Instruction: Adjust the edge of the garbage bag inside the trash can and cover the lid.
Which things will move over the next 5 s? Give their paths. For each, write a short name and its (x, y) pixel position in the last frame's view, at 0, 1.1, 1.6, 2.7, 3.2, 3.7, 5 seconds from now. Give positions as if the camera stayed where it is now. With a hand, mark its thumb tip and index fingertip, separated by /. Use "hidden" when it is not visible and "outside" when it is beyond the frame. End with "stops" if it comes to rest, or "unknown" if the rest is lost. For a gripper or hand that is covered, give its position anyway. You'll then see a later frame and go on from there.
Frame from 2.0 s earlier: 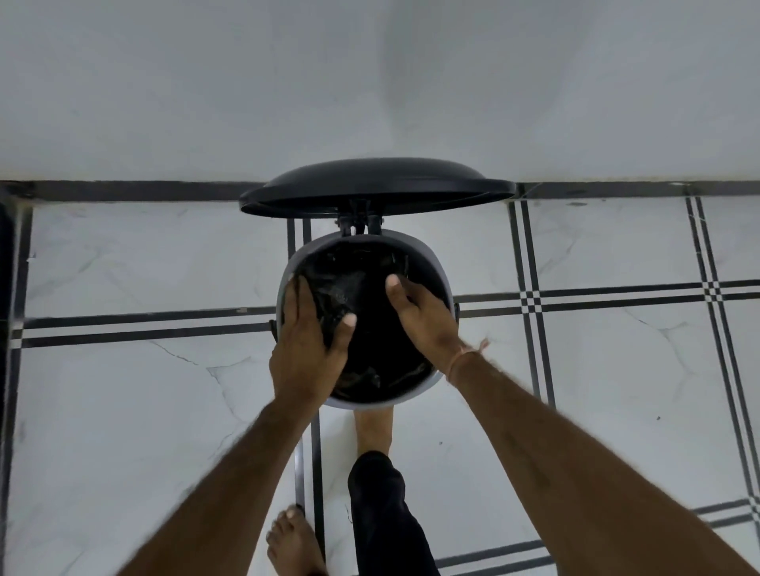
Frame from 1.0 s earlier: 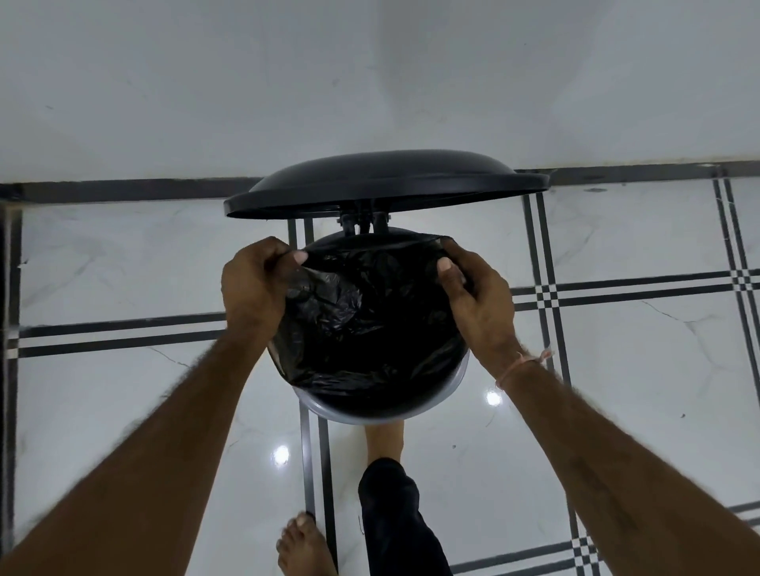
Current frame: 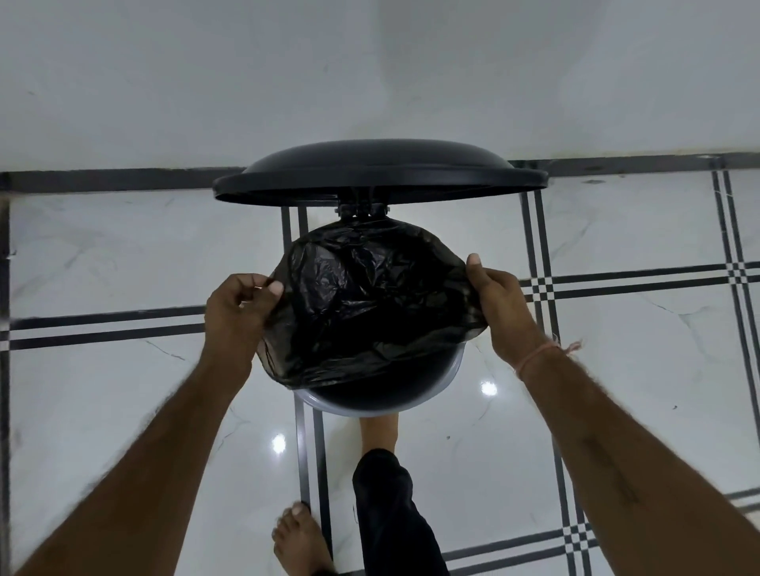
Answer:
left hand: (276, 284)/(271, 287) (246, 334)/(263, 353) (281, 377)/(289, 381) (278, 348)/(289, 354) (277, 352)/(290, 357) (275, 344)/(281, 353) (293, 234)/(294, 251)
right hand: (468, 252)/(455, 293) (482, 350)/(467, 358) (456, 380)/(436, 386) (468, 369)/(437, 372) (469, 356)/(451, 367) (462, 332)/(454, 340) (430, 221)/(435, 247)

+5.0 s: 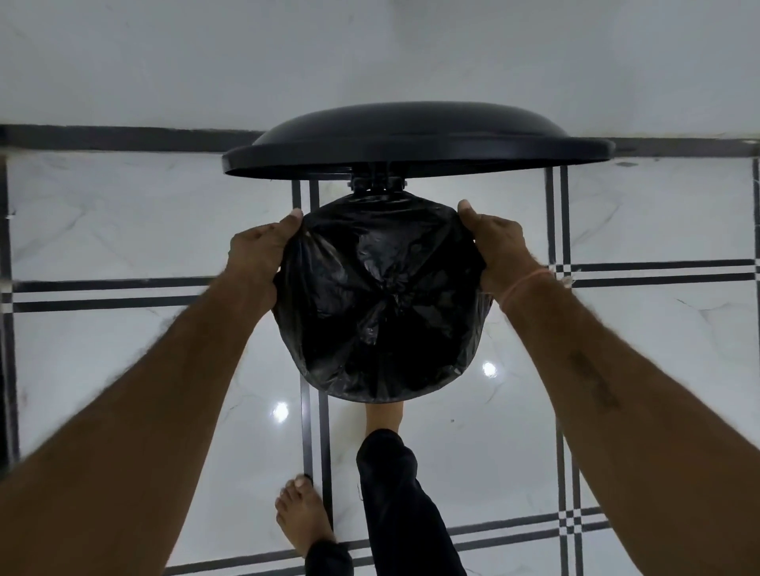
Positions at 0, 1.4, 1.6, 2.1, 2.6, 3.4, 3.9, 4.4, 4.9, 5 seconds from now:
black garbage bag: (381, 297) (388, 312) (389, 304) (393, 291) (383, 298) (385, 295) (387, 294) (389, 290) (388, 296) (389, 297)
left hand: (308, 209)/(309, 227) (276, 241)/(295, 276) stops
right hand: (456, 201)/(460, 229) (315, 287)/(311, 273) (339, 281)/(337, 265) (336, 335)/(332, 316) (338, 296)/(329, 279) (389, 284)/(403, 271) (328, 373)/(331, 355) (324, 320)/(320, 291) (338, 296)/(345, 272) (351, 285)/(359, 262)

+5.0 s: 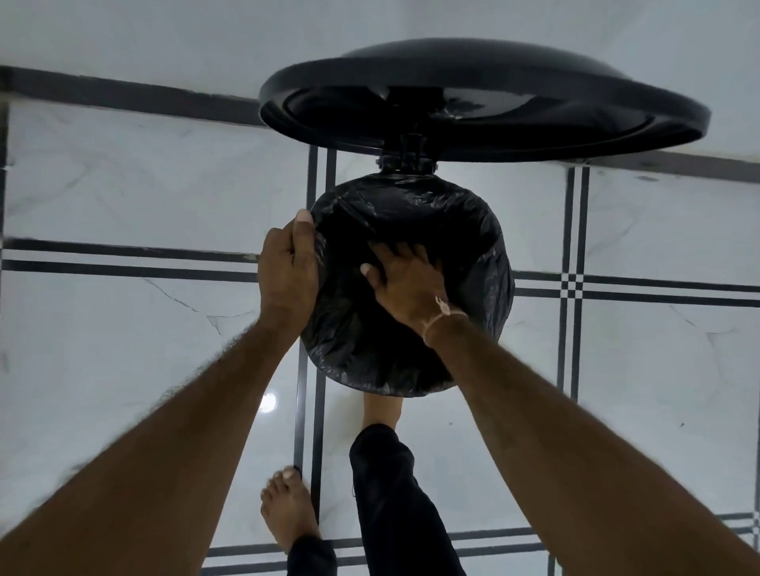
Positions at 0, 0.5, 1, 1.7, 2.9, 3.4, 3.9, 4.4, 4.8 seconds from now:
left hand: (299, 215)/(308, 257) (358, 168)/(359, 171) (365, 164)/(353, 186) (317, 177)/(330, 203) (291, 266)/(301, 289) (285, 305)/(307, 315) (297, 339)/(339, 341) (308, 344)/(332, 341) (312, 337)/(338, 330)
right hand: (366, 269)/(375, 247) (465, 184)/(452, 180) (455, 177)/(458, 206) (496, 198)/(481, 229) (507, 297)/(486, 307) (507, 336)/(478, 330) (460, 371)/(422, 362) (449, 366)/(430, 356) (462, 362)/(430, 357)

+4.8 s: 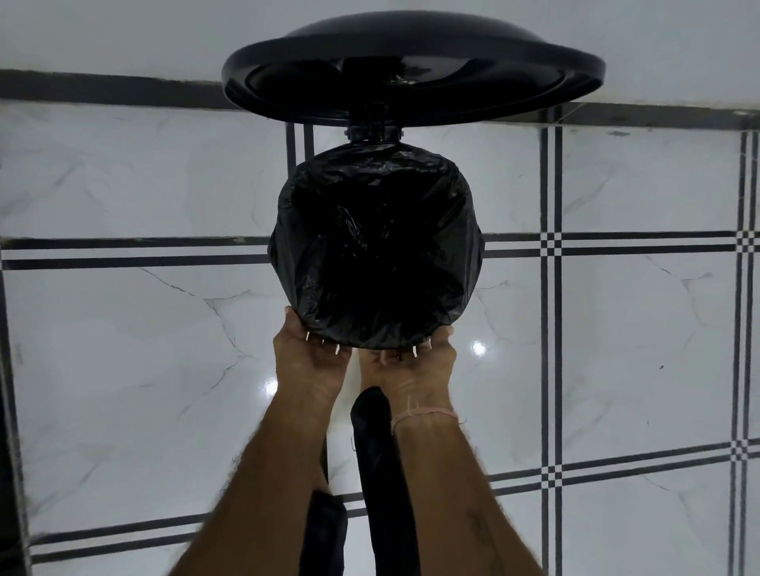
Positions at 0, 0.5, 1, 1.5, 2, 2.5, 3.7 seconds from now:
black garbage bag: (375, 246) (377, 245) (377, 244) (374, 245) (374, 245) (375, 245) (394, 250)
black round trash can lid: (412, 69) (412, 69) (412, 69) (412, 69) (412, 69) (412, 69) (428, 70)
left hand: (301, 303)/(325, 294) (291, 275)/(308, 284) (290, 274)/(305, 273) (273, 255)/(294, 265) (280, 262)/(300, 266) (276, 262)/(300, 266) outside/(264, 55)
right hand: (440, 315)/(411, 313) (460, 287)/(442, 278) (479, 258)/(453, 260) (476, 266)/(451, 266) (470, 262)/(447, 260) (479, 270)/(453, 269) outside/(547, 14)

